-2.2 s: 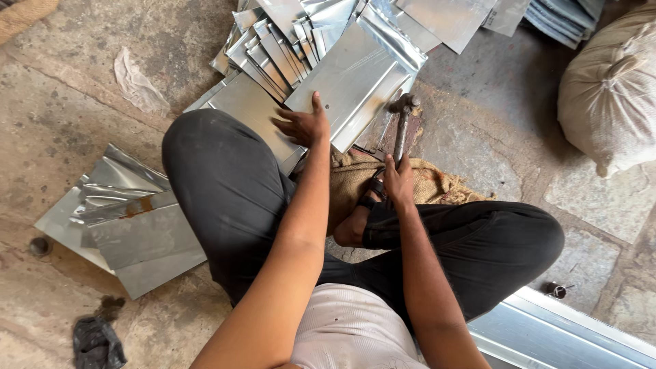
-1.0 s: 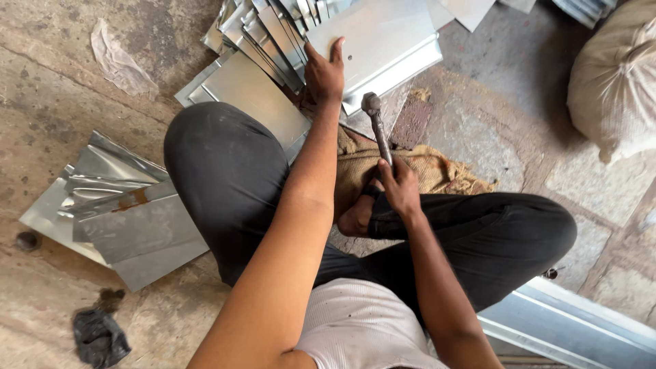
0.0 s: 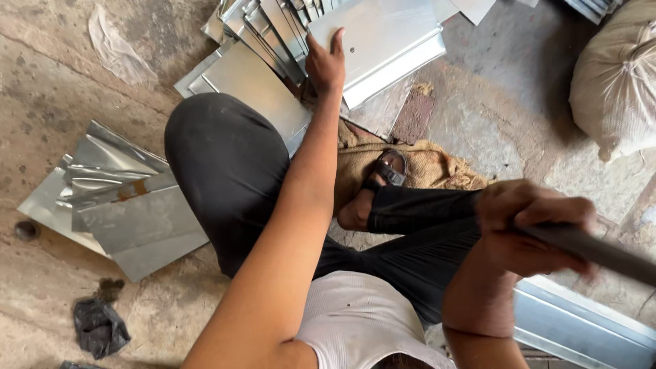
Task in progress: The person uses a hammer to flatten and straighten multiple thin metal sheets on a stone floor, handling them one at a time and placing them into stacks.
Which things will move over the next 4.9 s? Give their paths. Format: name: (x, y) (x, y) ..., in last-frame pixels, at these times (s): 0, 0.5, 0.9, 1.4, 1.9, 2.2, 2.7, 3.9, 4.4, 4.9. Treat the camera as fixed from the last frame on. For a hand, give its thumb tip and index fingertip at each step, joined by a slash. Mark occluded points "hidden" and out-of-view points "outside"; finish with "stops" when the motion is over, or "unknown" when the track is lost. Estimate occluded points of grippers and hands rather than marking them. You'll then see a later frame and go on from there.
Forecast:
metal hammer: (615, 258) (461, 105) (412, 135) (646, 279) (524, 116) (539, 186) outside (501, 84) (404, 113) outside
thin metal sheet with a folded edge: (379, 45) (374, 40) (375, 38) (367, 40) (364, 39) (365, 42) (364, 51) (354, 52) (348, 45) (340, 51)
left hand: (340, 32)/(310, 33) (336, 37)/(310, 41) (337, 35)/(304, 38) (320, 36)/(291, 43) (319, 40)/(306, 50) (318, 39)/(300, 47) (320, 46)/(302, 51) (309, 44)/(296, 50) (300, 37)/(286, 40) (309, 40)/(271, 44)
right hand: (581, 262)/(529, 216) (435, 165)/(423, 180) (427, 158)/(417, 163) (590, 258)/(541, 211) (494, 180)/(465, 182) (463, 162)/(445, 157) (639, 267)/(582, 207) (471, 151)/(452, 155) (404, 146)/(394, 158) (638, 243)/(600, 185)

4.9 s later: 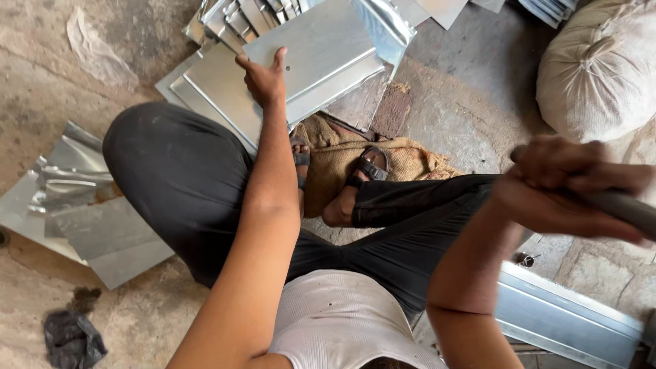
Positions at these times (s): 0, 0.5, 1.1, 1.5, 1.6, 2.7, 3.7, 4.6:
metal hammer: (625, 208) (526, 126) (408, 90) (471, 102) (398, 110) (394, 122) (389, 120) (480, 60)
thin metal sheet with a folded edge: (315, 58) (314, 64) (314, 62) (317, 62) (315, 62) (323, 55) (325, 48) (315, 45)
left hand: (283, 49)/(246, 55) (281, 52)/(245, 59) (275, 49)/(240, 50) (277, 46)/(245, 52) (274, 46)/(246, 53) (306, 73)/(252, 70) (303, 56)/(259, 60) (286, 52)/(247, 54)
right hand: (593, 222)/(554, 170) (503, 148)/(475, 143) (406, 133)/(396, 154) (427, 127)/(415, 135) (390, 126)/(384, 142) (391, 136)/(376, 157) (375, 146)/(374, 148) (457, 95)/(445, 100)

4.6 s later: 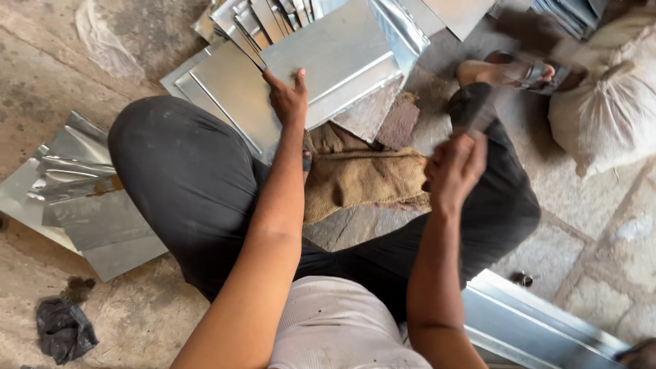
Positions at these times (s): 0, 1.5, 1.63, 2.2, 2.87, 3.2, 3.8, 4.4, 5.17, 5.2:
metal hammer: (490, 105) (427, 141) (425, 144) (394, 137) (403, 130) (529, 218) (473, 160) (489, 135) (534, 166) (531, 174)
thin metal sheet with a folded edge: (331, 64) (359, 79) (358, 75) (335, 60) (346, 60) (352, 62) (354, 57) (354, 63) stops
left hand: (302, 68)/(264, 65) (332, 121)/(318, 118) (328, 122)/(317, 121) (295, 79)/(281, 89) (317, 65)/(282, 64) (320, 63)/(291, 64) (320, 61)/(291, 61) (310, 64)/(292, 64) (305, 60)/(288, 60) (305, 60)/(288, 60)
right hand: (465, 135)/(452, 137) (412, 153)/(409, 156) (412, 155)/(408, 161) (377, 158)/(379, 161) (398, 145)/(389, 158) (458, 197)/(436, 179) (426, 189)/(410, 186) (450, 167)/(424, 174) (464, 177)/(442, 164) (466, 180)/(445, 165)

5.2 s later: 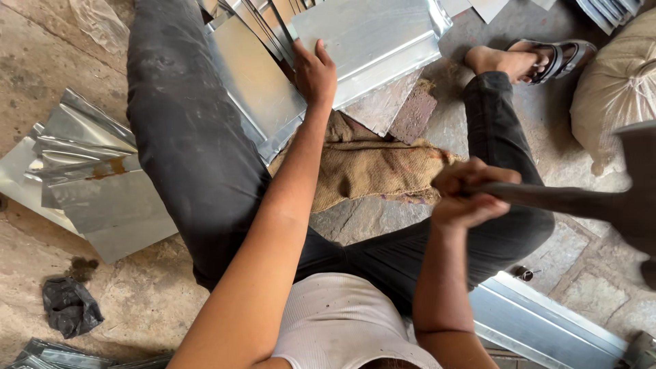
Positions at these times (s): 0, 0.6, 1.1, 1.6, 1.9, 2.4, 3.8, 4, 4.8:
metal hammer: (569, 202) (425, 119) (395, 128) (462, 146) (406, 126) (392, 130) (431, 131) (565, 159) (513, 143)
thin metal sheet with a folded edge: (367, 45) (365, 47) (368, 45) (365, 45) (358, 48) (357, 46) (343, 60) (348, 55) (341, 52)
left hand: (319, 40)/(300, 39) (318, 48)/(297, 46) (323, 46)/(304, 44) (318, 48)/(300, 46) (314, 45)/(295, 43) (307, 57)/(288, 56) (296, 57)/(277, 54) (297, 63)/(282, 60) (291, 61)/(275, 58)
right hand: (495, 201)/(472, 179) (417, 150)/(406, 164) (398, 156)/(387, 169) (438, 181)/(419, 175) (403, 155)/(392, 168) (394, 159)/(390, 170) (424, 164)/(410, 176) (508, 191)/(476, 184) (460, 167)/(442, 165)

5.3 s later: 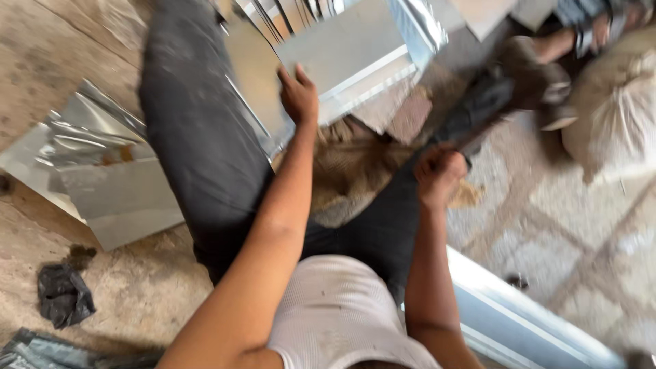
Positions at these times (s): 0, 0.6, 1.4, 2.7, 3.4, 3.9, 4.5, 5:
metal hammer: (490, 121) (456, 115) (414, 145) (496, 141) (431, 124) (393, 138) (400, 130) (418, 135)
thin metal sheet with a folded edge: (344, 59) (337, 50) (370, 36) (374, 25) (378, 24) (378, 21) (368, 24) (374, 74)
left hand: (298, 67)/(282, 64) (287, 64)/(272, 62) (322, 43)/(305, 42) (333, 42)/(314, 35) (335, 47)/(317, 47) (337, 50)/(299, 9) (324, 54)/(304, 42) (348, 125)/(378, 113)
right hand: (458, 158)/(436, 161) (434, 135)/(422, 147) (405, 169)/(398, 185) (460, 188)/(437, 183) (417, 158)/(403, 168) (390, 166)/(384, 183) (397, 160)/(387, 176) (416, 164)/(397, 176)

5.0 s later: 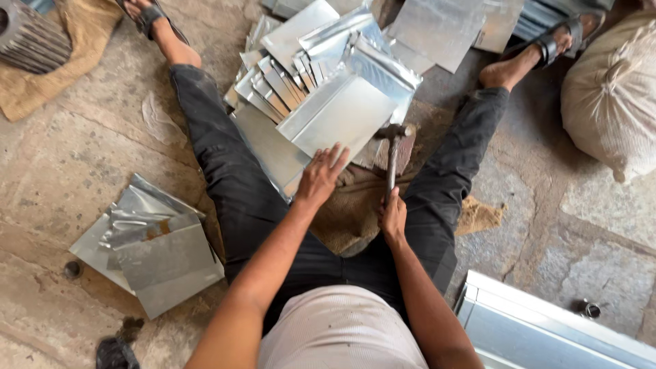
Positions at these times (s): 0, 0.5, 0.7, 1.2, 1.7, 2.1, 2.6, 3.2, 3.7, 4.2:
metal hammer: (393, 162) (410, 164) (406, 164) (401, 158) (390, 158) (416, 153) (396, 162) (554, 234) (525, 154) (401, 139)
thin metal sheet with a folded edge: (336, 119) (333, 127) (329, 128) (325, 126) (324, 104) (331, 97) stops
left hand: (326, 164)/(347, 149) (320, 170)/(304, 168) (299, 166)/(295, 162) (327, 128)/(309, 107) (331, 118)/(336, 97) (335, 108)/(338, 88) (338, 105)/(340, 87) (337, 106)/(338, 86) (338, 107)/(338, 89) (336, 111)/(335, 91)
right hand: (397, 188)/(383, 203) (406, 189)/(393, 201) (405, 190)/(390, 202) (395, 187)/(386, 200) (381, 187)/(378, 200) (395, 193)/(388, 198) (396, 192)/(396, 189) (466, 211)/(457, 191) (468, 188)/(454, 171) (400, 177)/(396, 194)

